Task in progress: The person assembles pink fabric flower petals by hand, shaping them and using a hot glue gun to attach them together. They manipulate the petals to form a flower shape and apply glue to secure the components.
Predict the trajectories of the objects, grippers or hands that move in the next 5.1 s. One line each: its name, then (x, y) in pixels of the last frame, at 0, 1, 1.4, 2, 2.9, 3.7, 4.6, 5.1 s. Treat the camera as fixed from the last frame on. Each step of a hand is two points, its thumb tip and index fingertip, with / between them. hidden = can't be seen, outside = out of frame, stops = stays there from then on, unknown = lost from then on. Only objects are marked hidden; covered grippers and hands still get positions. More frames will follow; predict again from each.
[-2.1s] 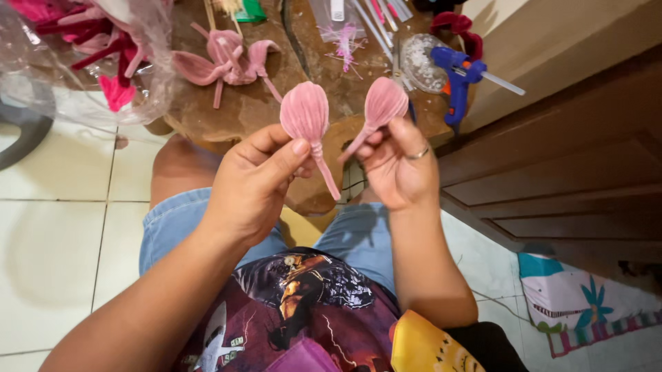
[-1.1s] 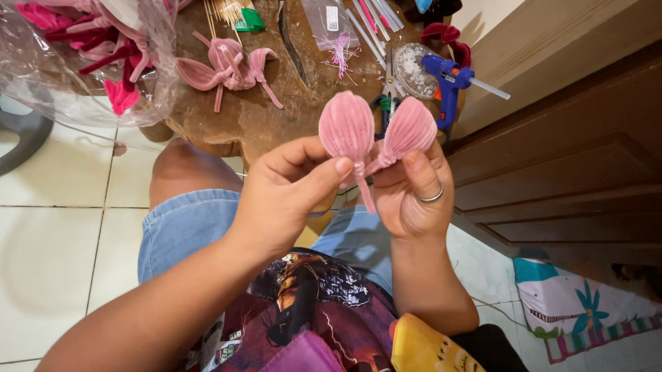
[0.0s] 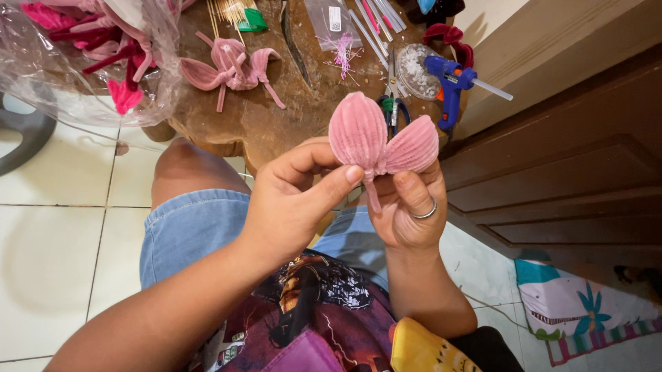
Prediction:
pink fabric petal with stem: (358, 131) (354, 135) (359, 134) (361, 133) (362, 133) (363, 133) (357, 140) (358, 146)
left hand: (357, 180)/(359, 171) (357, 185)/(355, 178) (357, 185)/(362, 174) (358, 185)/(361, 172) (359, 185)/(359, 168) (359, 186)/(362, 168) (365, 191)/(368, 170) (363, 193)/(365, 173)
right hand: (401, 181)/(410, 145) (402, 189)/(413, 152) (404, 186)/(413, 149) (402, 186)/(409, 152) (398, 191)/(406, 159) (401, 189)/(409, 153) (398, 194)/(395, 158) (399, 189)/(385, 164)

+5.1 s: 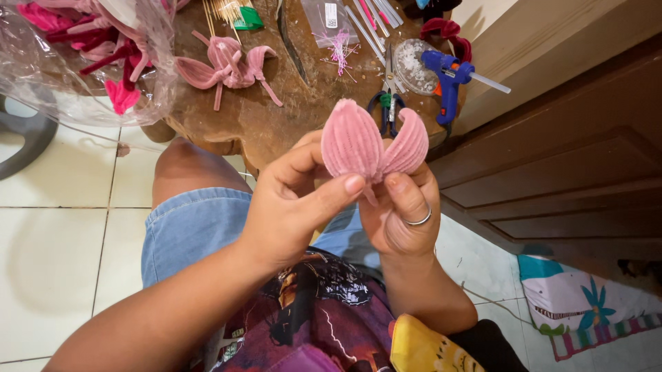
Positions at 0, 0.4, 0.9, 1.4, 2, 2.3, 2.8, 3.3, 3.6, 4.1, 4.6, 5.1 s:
pink fabric petal with stem: (352, 141) (353, 136) (358, 137) (356, 135) (345, 131) (333, 115) (348, 122) (345, 126) (344, 127) (346, 126) (346, 126) (333, 122)
pink fabric petal with stem: (408, 143) (402, 139) (410, 141) (409, 142) (394, 135) (384, 115) (398, 128) (398, 131) (398, 130) (399, 130) (395, 129) (381, 114)
left hand: (358, 188)/(360, 167) (359, 182)/(361, 178) (364, 187)/(368, 175) (360, 191)/(364, 157) (358, 186)/(363, 168) (345, 169)/(354, 149) (359, 178)/(363, 151) (365, 183)/(363, 156) (364, 183)/(361, 157) (362, 182)/(358, 164) (362, 185)/(365, 155) (352, 175)/(355, 157)
right hand: (394, 184)/(381, 159) (388, 179)/(380, 162) (394, 182)/(388, 153) (398, 184)/(393, 156) (387, 176)/(378, 148) (360, 185)/(373, 166) (387, 170)/(382, 147) (381, 171)/(380, 156) (381, 170)/(379, 158) (380, 171)/(379, 157) (380, 169)/(376, 153) (362, 189)/(399, 170)

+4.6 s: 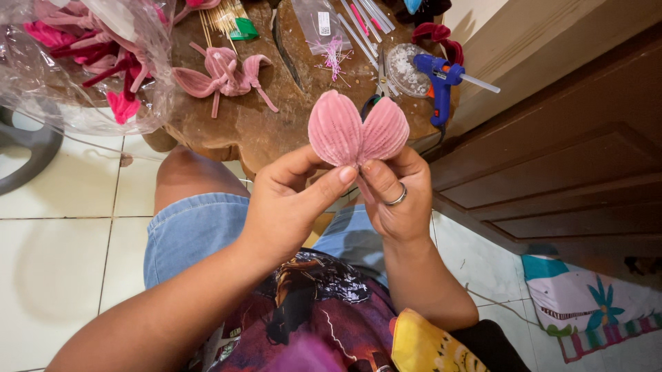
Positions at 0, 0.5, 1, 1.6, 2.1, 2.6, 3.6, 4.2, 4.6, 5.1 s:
pink fabric petal with stem: (335, 128) (323, 124) (323, 130) (369, 155) (418, 174) (427, 179) (367, 159) (298, 112) (293, 107) (322, 123)
pink fabric petal with stem: (384, 129) (369, 115) (363, 114) (378, 97) (379, 110) (387, 111) (439, 140) (356, 90) (347, 83) (379, 109)
left hand: (352, 184)/(355, 155) (343, 175)/(346, 158) (325, 171)/(343, 152) (335, 197)/(364, 183) (346, 178)/(396, 160) (348, 181)/(399, 169) (356, 205)/(362, 172) (285, 141)/(297, 140) (270, 130)/(291, 133) (304, 144)/(319, 143)
right hand: (370, 169)/(367, 154) (352, 187)/(387, 168) (350, 176)/(369, 160) (379, 182)/(415, 156) (402, 168)/(417, 149) (397, 173)/(418, 148) (378, 195)/(456, 172) (542, 146)/(548, 150) (538, 136)/(528, 135) (374, 164)/(367, 138)

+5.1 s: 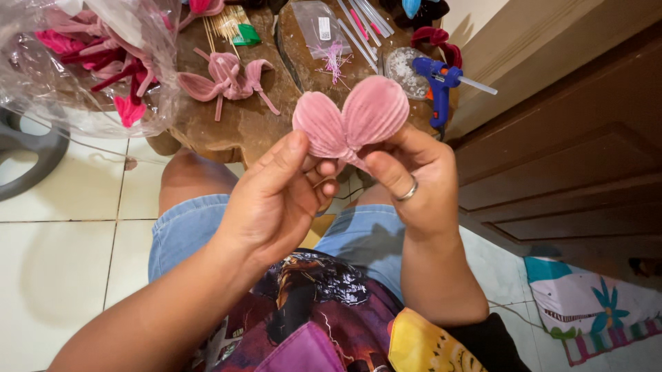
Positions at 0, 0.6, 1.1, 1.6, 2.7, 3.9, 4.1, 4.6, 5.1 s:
pink fabric petal with stem: (320, 124) (337, 131) (365, 83) (373, 85) (390, 100) (405, 100) (394, 101) (394, 98) (367, 111)
pink fabric petal with stem: (374, 111) (393, 124) (402, 97) (407, 108) (419, 136) (425, 131) (418, 128) (419, 124) (401, 130)
left hand: (302, 145)/(316, 144) (330, 163)/(333, 159) (366, 189)/(357, 164) (376, 168)/(376, 149) (372, 173)/(379, 165) (369, 157)/(358, 163) (368, 158)/(358, 162) (366, 173)/(363, 145) (353, 171)/(358, 170)
right hand: (371, 163)/(364, 138) (374, 161)/(374, 150) (390, 116)/(383, 116) (381, 122)/(383, 117) (375, 151)/(387, 133) (402, 148)/(379, 143) (395, 146)/(375, 142) (398, 143)/(374, 136) (381, 148)/(362, 141)

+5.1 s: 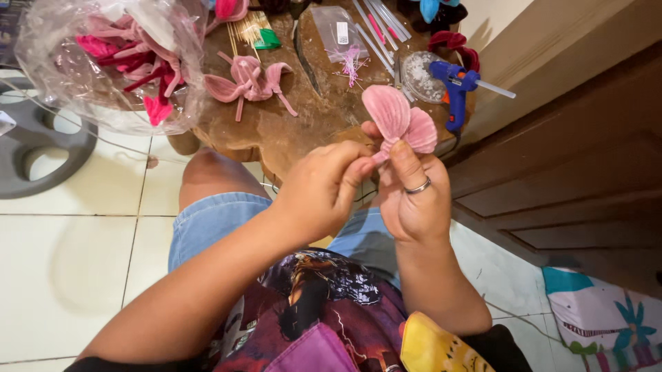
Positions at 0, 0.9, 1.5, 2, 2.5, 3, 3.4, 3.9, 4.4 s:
pink fabric petal with stem: (386, 112) (391, 109) (322, 91) (343, 124) (349, 145) (346, 128) (336, 111) stops
pink fabric petal with stem: (419, 130) (421, 143) (376, 97) (390, 135) (380, 166) (353, 153) (353, 124) stops
left hand: (370, 169)/(375, 169) (377, 157)/(377, 136) (344, 148)/(335, 125) (357, 178)/(351, 153) (346, 187)/(340, 173) (326, 157)/(330, 149) (329, 138)/(326, 128) (254, 144)/(250, 146) (283, 86)/(282, 75)
right hand: (399, 147)/(380, 140) (381, 162)/(385, 155) (396, 163)/(389, 158) (397, 165)/(437, 134) (394, 203)/(413, 143) (403, 189)/(427, 166) (390, 192)/(401, 176) (391, 187)/(391, 181) (406, 184)/(399, 185)

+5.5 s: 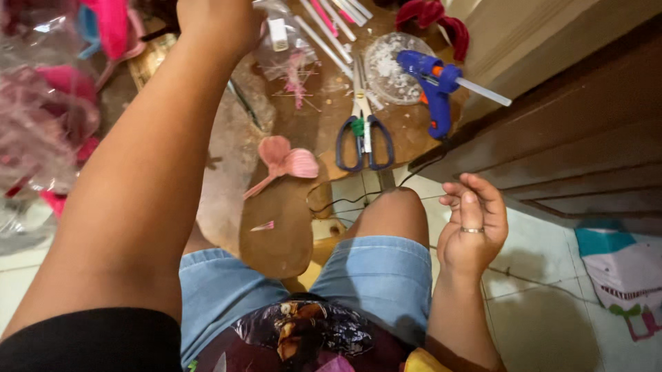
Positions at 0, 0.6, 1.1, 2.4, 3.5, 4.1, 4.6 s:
pink fabric petal with stem: hidden (355, 67) (322, 268) (324, 285) (311, 300) (336, 332) (327, 329)
left hand: (265, 13)/(247, 1) (327, 104)/(341, 86) (337, 303)/(339, 272) (316, 288)/(335, 269) (326, 308)/(335, 319) (350, 353)/(358, 314) (339, 341)/(349, 331)
right hand: (469, 200)/(471, 187) (455, 187)/(435, 162) (338, 237)/(339, 227) (317, 276)/(318, 251) (318, 275)/(299, 255) (334, 322)/(332, 278) (314, 316)/(312, 281)

